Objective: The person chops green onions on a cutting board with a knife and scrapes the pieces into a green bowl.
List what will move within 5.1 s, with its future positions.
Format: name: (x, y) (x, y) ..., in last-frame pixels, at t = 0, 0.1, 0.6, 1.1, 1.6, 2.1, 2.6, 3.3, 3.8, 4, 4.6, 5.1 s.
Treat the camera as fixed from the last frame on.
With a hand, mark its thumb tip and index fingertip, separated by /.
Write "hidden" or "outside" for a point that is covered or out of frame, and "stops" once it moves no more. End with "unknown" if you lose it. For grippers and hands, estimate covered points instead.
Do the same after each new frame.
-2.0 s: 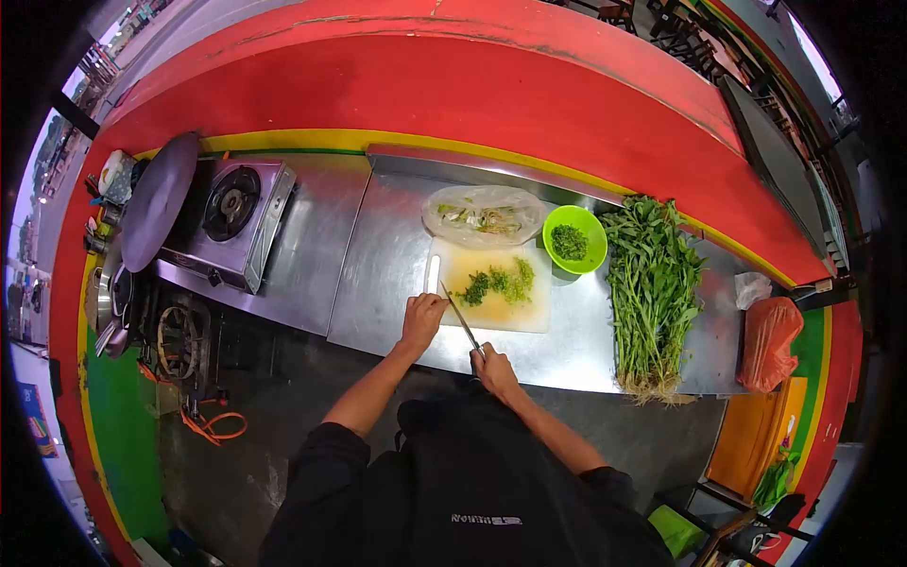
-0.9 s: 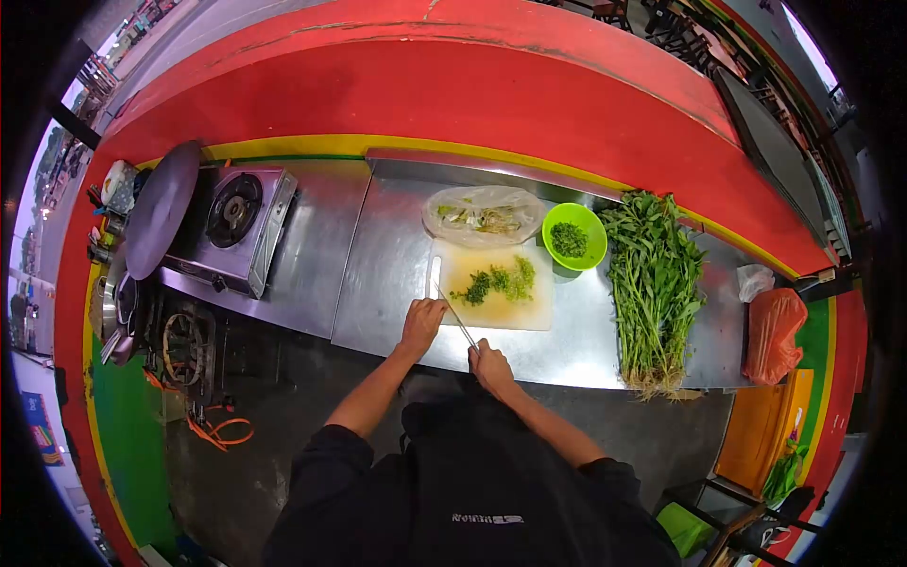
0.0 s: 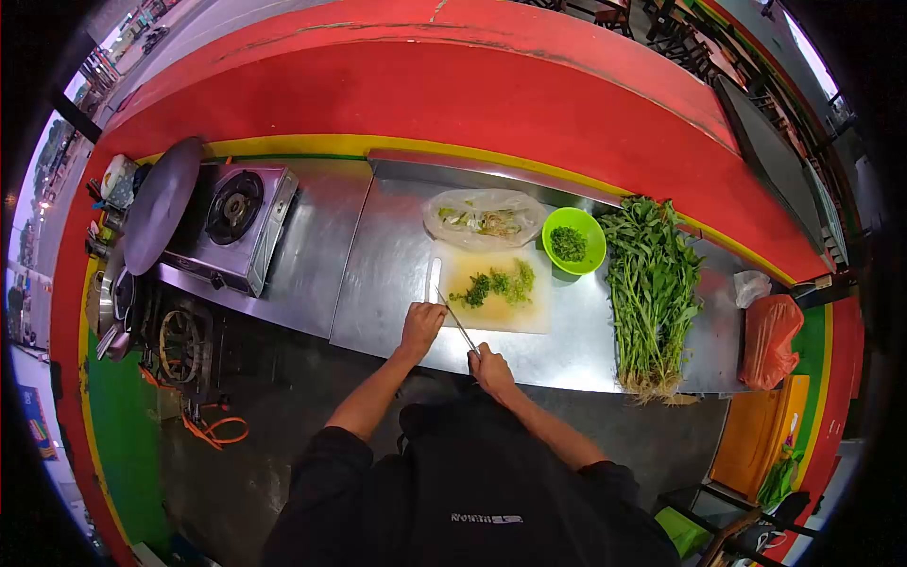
kitchen knife: (459, 325) (456, 321) (468, 311) (511, 306) (540, 307) (545, 294) (550, 287) (540, 287) (552, 303) (560, 309) (586, 303) (554, 305)
white plastic cutting board: (489, 289) (489, 289) (489, 289) (489, 289) (489, 289) (489, 289) (486, 286) (483, 290) (488, 303) (490, 306) (502, 301) (525, 262)
chopped green onions: (496, 285) (496, 285) (496, 285) (499, 284) (505, 289) (505, 289) (505, 289) (500, 291) (508, 303) (513, 305) (529, 299) (555, 259)
left hand: (443, 311)/(443, 309) (443, 312)/(443, 309) (443, 310)/(443, 308) (463, 308)/(463, 292) (477, 306)/(476, 282) (481, 302)/(477, 286) (435, 287)/(421, 276) (428, 288)/(419, 284) (458, 295)/(455, 301) (461, 300)/(455, 304) (467, 290)/(464, 299) (496, 249)/(492, 259)
right hand: (470, 350)/(481, 351) (469, 348)/(480, 349) (478, 340)/(488, 343) (514, 336)/(518, 340) (543, 331)/(547, 336) (552, 315)/(555, 322) (557, 308)/(559, 317) (551, 306)/(556, 315) (563, 329)/(561, 337) (567, 336)/(564, 341) (597, 335)/(590, 340) (583, 335)/(581, 333)

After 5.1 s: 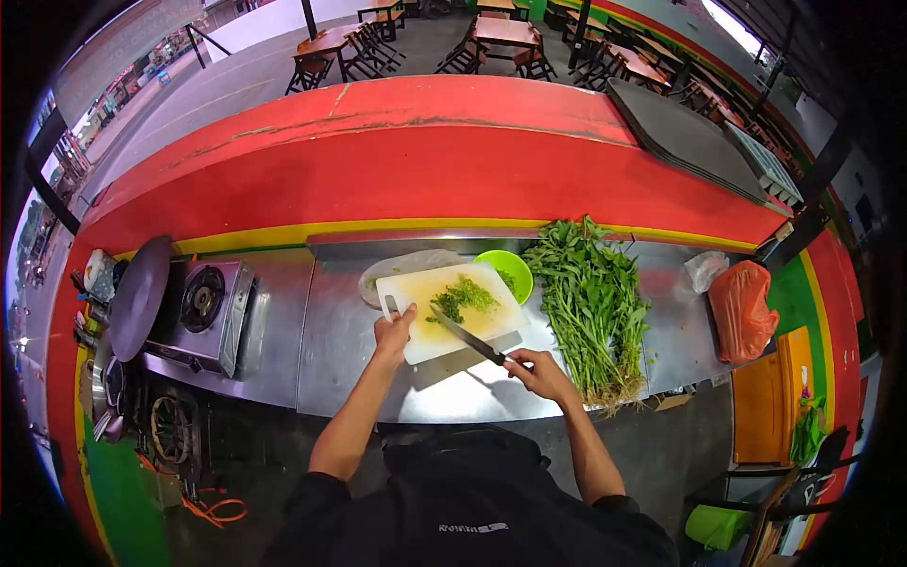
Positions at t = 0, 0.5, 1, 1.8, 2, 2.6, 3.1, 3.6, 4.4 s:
kitchen knife: (473, 340) (488, 326) (481, 321) (505, 305) (498, 304) (499, 304) (509, 294) (483, 302) (522, 294)
chopped green onions: (462, 299) (471, 295) (474, 295) (492, 282) stops
left hand: (416, 303)/(415, 313) (422, 297)/(415, 310) (422, 296)/(419, 309) (426, 298)/(423, 301) (425, 298)/(423, 300) (429, 295)/(429, 297) (428, 299)/(426, 300) stops
right hand: (506, 362)/(508, 361) (510, 340)/(511, 339) (510, 336)/(510, 339) (522, 318)/(523, 317) (522, 318)/(522, 318) (521, 317)/(522, 320) (525, 303)/(529, 304) (511, 313)/(509, 316) (554, 307)/(554, 313)

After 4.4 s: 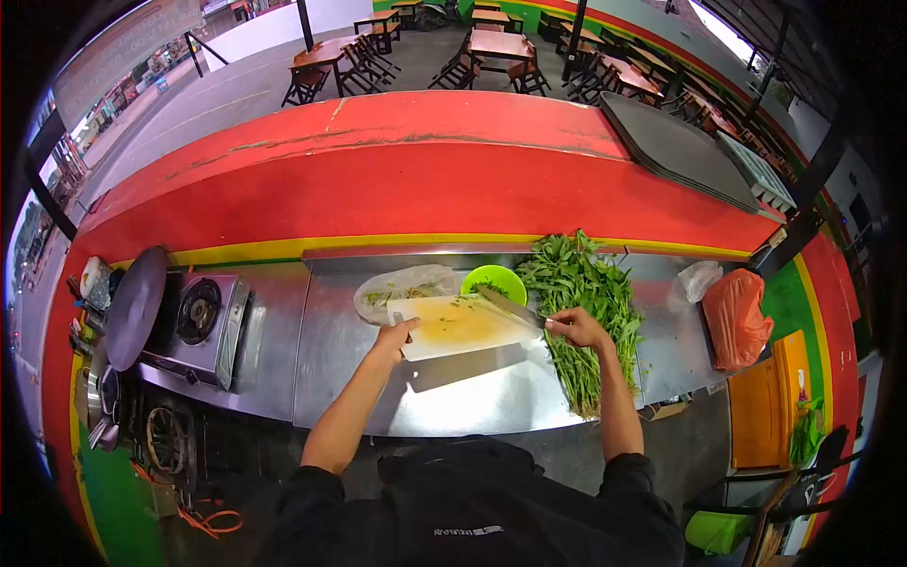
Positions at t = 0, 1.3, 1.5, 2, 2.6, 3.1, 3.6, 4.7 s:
kitchen knife: (516, 309) (494, 313) (493, 312) (490, 310) (500, 312) (507, 299) (477, 325) (502, 305)
right hand: (548, 321)/(548, 327) (528, 318)/(524, 314) (523, 316)/(519, 312) (523, 317)/(521, 319) (522, 320)/(523, 320) (528, 307)/(529, 312) (517, 329)/(515, 331) (521, 304)/(523, 308)

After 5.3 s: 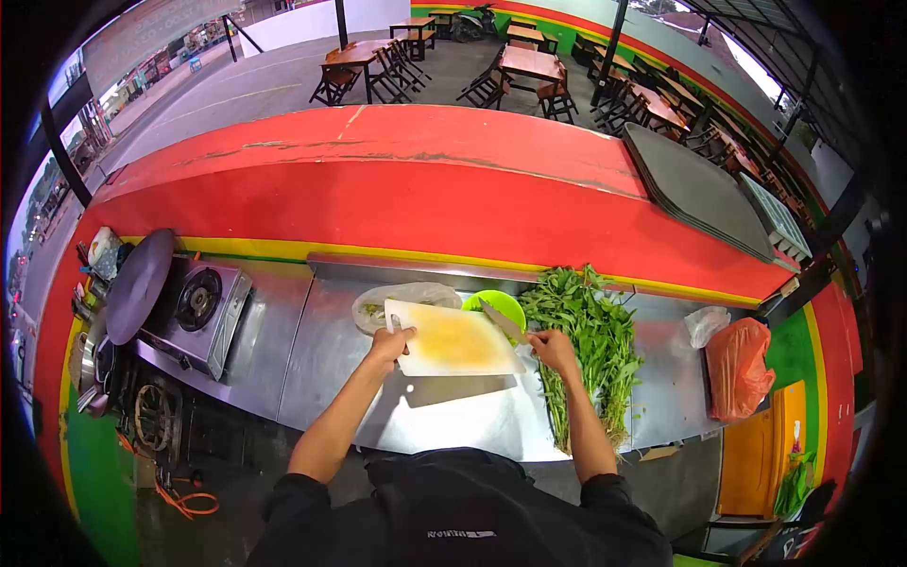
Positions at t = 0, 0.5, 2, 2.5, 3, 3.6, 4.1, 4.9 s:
kitchen knife: (507, 325) (512, 333) (513, 333) (461, 392) (451, 399) (460, 407) stops
white plastic cutting board: (452, 339) (447, 344) (439, 364) (433, 409) (429, 401) stops
left hand: (415, 325)/(415, 331) (407, 329)/(406, 331) (397, 351)/(394, 360) (389, 396)/(387, 403) (385, 382)/(384, 387) (378, 386)/(374, 382) (426, 376)/(424, 369) (470, 378)/(465, 377)
right hand: (528, 334)/(531, 339) (535, 342)/(537, 342) (532, 346)/(538, 341) (484, 406)/(484, 395) (471, 423)/(472, 409) (503, 359)/(513, 347) (506, 357)/(517, 346) (510, 355)/(515, 356)

